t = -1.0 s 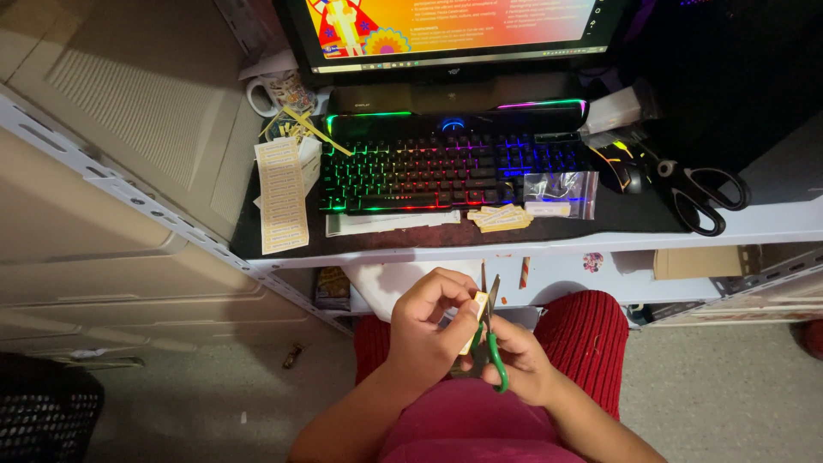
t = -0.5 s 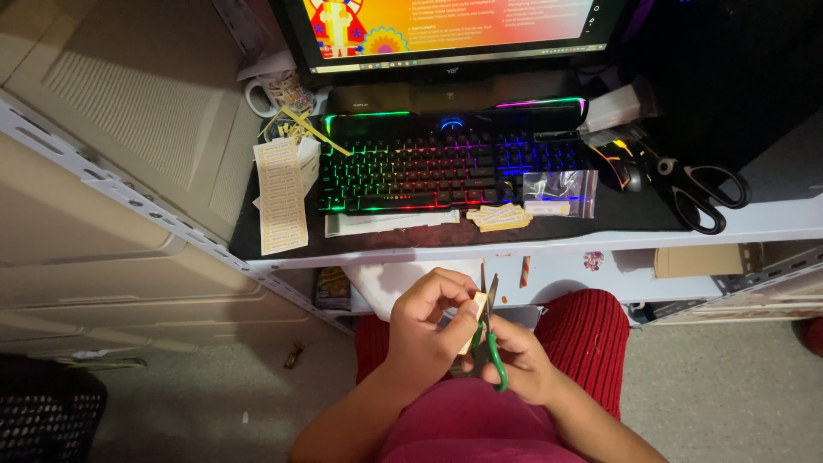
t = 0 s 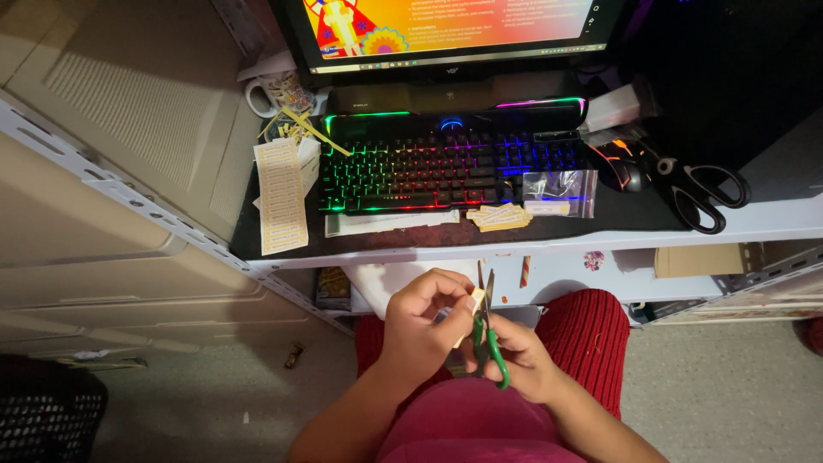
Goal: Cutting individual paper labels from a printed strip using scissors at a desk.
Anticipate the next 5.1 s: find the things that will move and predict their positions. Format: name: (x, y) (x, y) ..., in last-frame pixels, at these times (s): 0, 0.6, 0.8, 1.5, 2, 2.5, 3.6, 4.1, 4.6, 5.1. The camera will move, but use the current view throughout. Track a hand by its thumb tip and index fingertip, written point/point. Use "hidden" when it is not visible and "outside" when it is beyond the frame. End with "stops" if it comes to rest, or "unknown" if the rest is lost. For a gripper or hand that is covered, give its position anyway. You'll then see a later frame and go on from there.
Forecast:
green-handled scissors: (485, 327) (485, 324) (486, 322) (521, 301) (565, 277) (509, 305) (487, 322) stops
small yellow-edged paper label: (469, 315) (469, 306) (466, 313) (466, 317) (479, 308) (453, 276) stops
left hand: (469, 301)/(466, 307) (467, 297)/(464, 305) (469, 298)/(464, 307) (470, 303)/(463, 310) (486, 315)/(488, 286) (466, 283)/(467, 282) (469, 288)/(465, 291) stops
right hand: (486, 371)/(468, 348) (484, 366)/(463, 335) (487, 365)/(464, 338) (488, 328)/(498, 313) (504, 286)/(544, 248) (482, 340)/(479, 307) (485, 369)/(457, 316) (482, 368)/(455, 316) (483, 366)/(456, 325) (482, 370)/(456, 339)

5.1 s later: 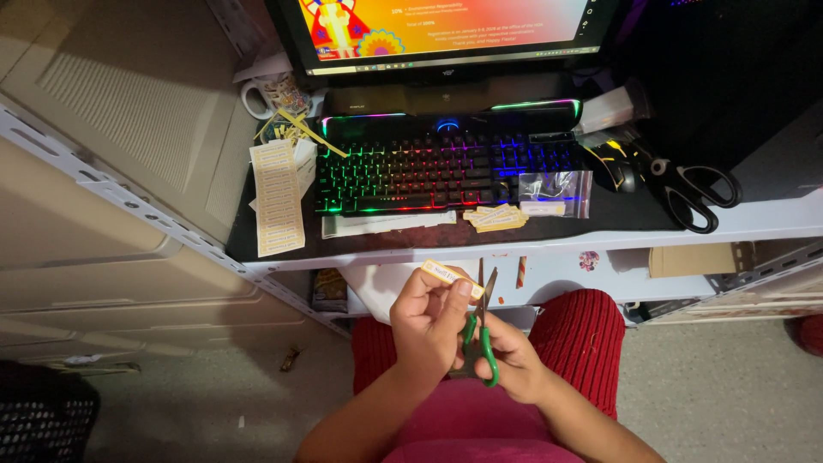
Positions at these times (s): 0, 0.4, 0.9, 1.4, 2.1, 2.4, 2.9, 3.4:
green-handled scissors: (481, 322) (478, 323) (475, 323) (542, 298) (563, 263) (538, 279) (458, 270) (342, 206)
small yellow-edged paper label: (453, 279) (454, 273) (456, 269) (471, 285) hidden hidden hidden hidden
left hand: (462, 284)/(461, 289) (463, 283)/(453, 295) (461, 280)/(454, 288) (476, 295)/(469, 299) (485, 212)/(472, 229) (476, 210)/(457, 193) (486, 287)/(476, 258) (343, 224)/(318, 214)
right hand: (479, 369)/(453, 339) (478, 372)/(452, 333) (473, 370)/(453, 339) (490, 318)/(523, 265) (537, 289)/(572, 257) (528, 293)/(540, 267) (474, 300)/(468, 274) (617, 205)/(622, 188)

